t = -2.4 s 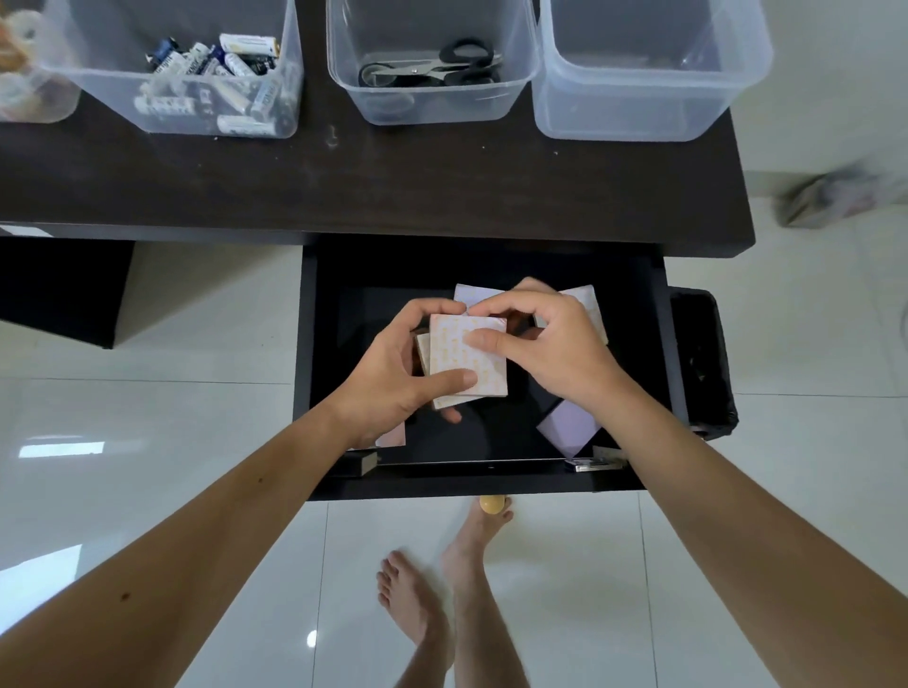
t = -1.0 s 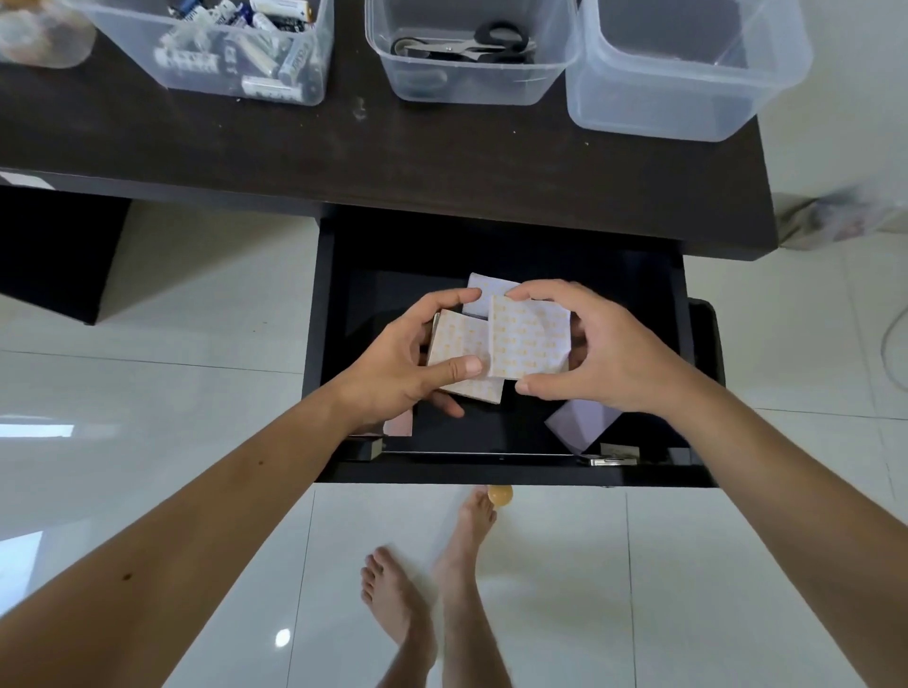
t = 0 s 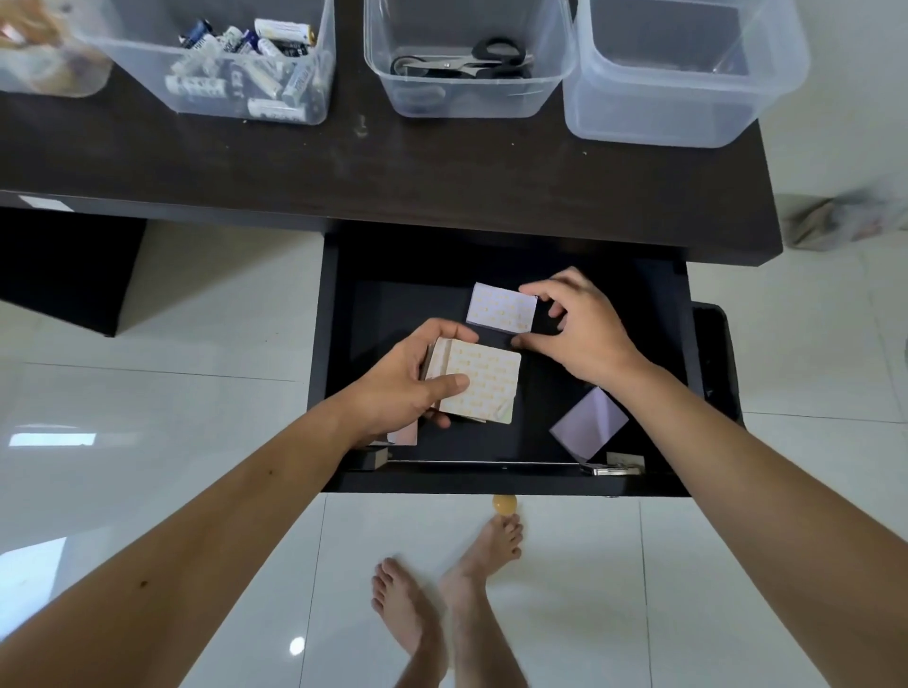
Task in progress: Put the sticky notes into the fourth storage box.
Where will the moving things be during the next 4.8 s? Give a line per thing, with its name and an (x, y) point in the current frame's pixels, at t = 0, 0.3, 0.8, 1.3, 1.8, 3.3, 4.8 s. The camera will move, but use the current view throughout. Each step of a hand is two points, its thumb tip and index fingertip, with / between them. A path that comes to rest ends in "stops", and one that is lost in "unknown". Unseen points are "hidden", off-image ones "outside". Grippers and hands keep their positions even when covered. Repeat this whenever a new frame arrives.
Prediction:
stack of cream sticky notes: (451, 379) (449, 374) (457, 369) (453, 359) (460, 362) (369, 315) (404, 317)
white patterned square sticky note pad: (482, 382) (478, 374) (486, 384) (482, 374) (483, 381) (394, 334) (424, 335)
lilac patterned sticky note pad: (502, 308) (516, 310) (489, 343) (481, 336) (485, 343) hidden hidden
plain purple sticky note pad: (589, 424) (589, 424) (589, 424) (586, 426) (579, 412) (383, 291) (417, 293)
pink sticky note pad: (400, 433) (400, 433) (400, 433) (400, 433) (400, 433) (400, 433) (530, 364)
left hand: (464, 381)/(473, 344) (459, 370)/(473, 333) (476, 379)/(478, 300) (469, 373)/(475, 311) (470, 377)/(479, 317) (381, 334)/(372, 263) (409, 338)/(408, 264)
right hand: (512, 345)/(521, 289) (532, 342)/(537, 290) (507, 379)/(508, 318) (574, 422)/(556, 396) (576, 402)/(567, 400) (403, 404)/(398, 366) (549, 368)/(540, 352)

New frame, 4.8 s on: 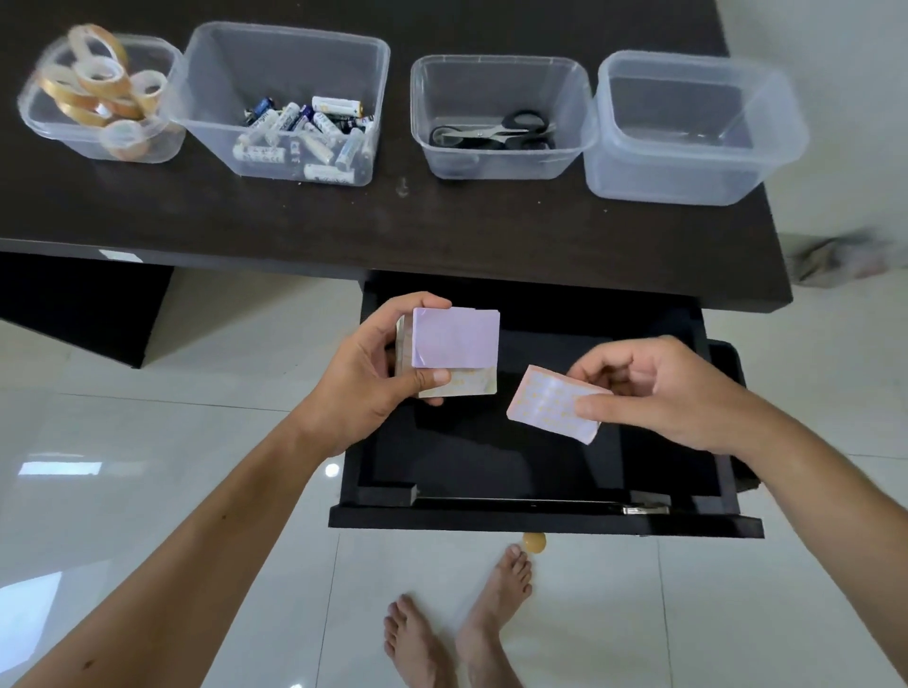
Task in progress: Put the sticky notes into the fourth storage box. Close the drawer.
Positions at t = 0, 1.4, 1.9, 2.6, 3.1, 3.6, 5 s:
stack of cream sticky notes: (440, 359) (634, 297) (902, 92) (689, 117) (671, 151) (668, 148) (671, 143)
pink sticky note pad: (558, 404) (631, 266) (889, 63) (685, 99) (670, 128) (667, 125) (687, 106)
left hand: (444, 378)/(444, 311) (637, 250)/(604, 198) (892, 44)/(793, 18) (678, 113)/(659, 98) (662, 121)/(614, 112) (669, 111)/(611, 110) (482, 546)/(491, 499)
right hand: (577, 409)/(568, 394) (658, 279)/(656, 217) outside/(896, 24) (711, 99)/(706, 81) (691, 121)/(686, 120) (687, 112)/(685, 110) (603, 558)/(606, 513)

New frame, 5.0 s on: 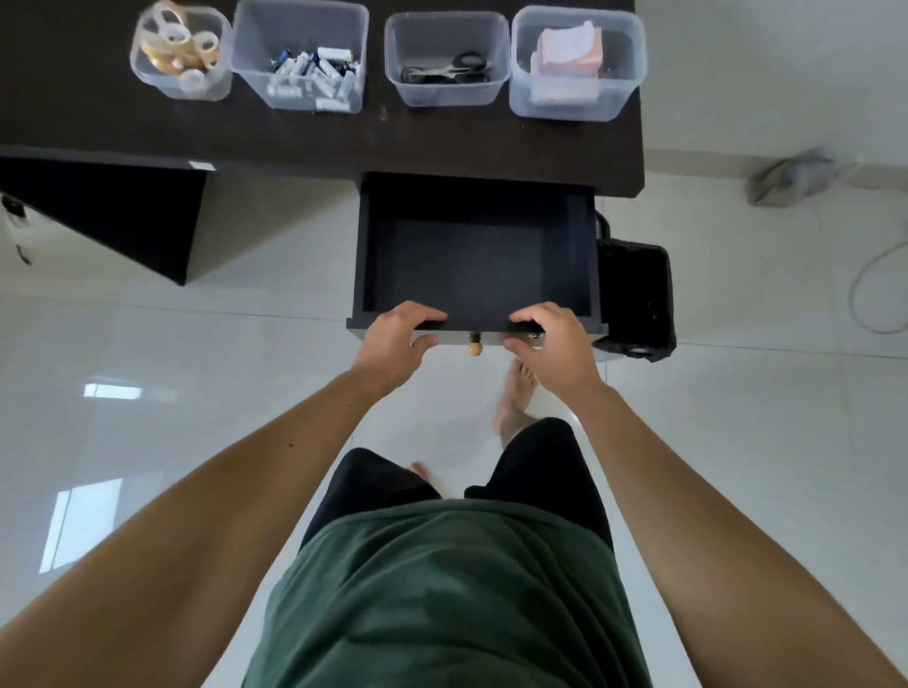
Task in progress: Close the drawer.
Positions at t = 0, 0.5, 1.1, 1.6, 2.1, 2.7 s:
black drawer with wooden knob: (477, 258) (477, 259) (477, 221) (478, 207) stops
left hand: (435, 337)/(441, 314) (435, 321)/(441, 310) (437, 238)/(437, 218) (434, 193)/(429, 165) (428, 166)/(424, 168) (433, 209)/(437, 164)
right hand: (508, 347)/(513, 324) (512, 326)/(512, 317) (514, 245)/(517, 233) (510, 198)/(531, 176) (536, 169)/(534, 177) (523, 209)/(531, 168)

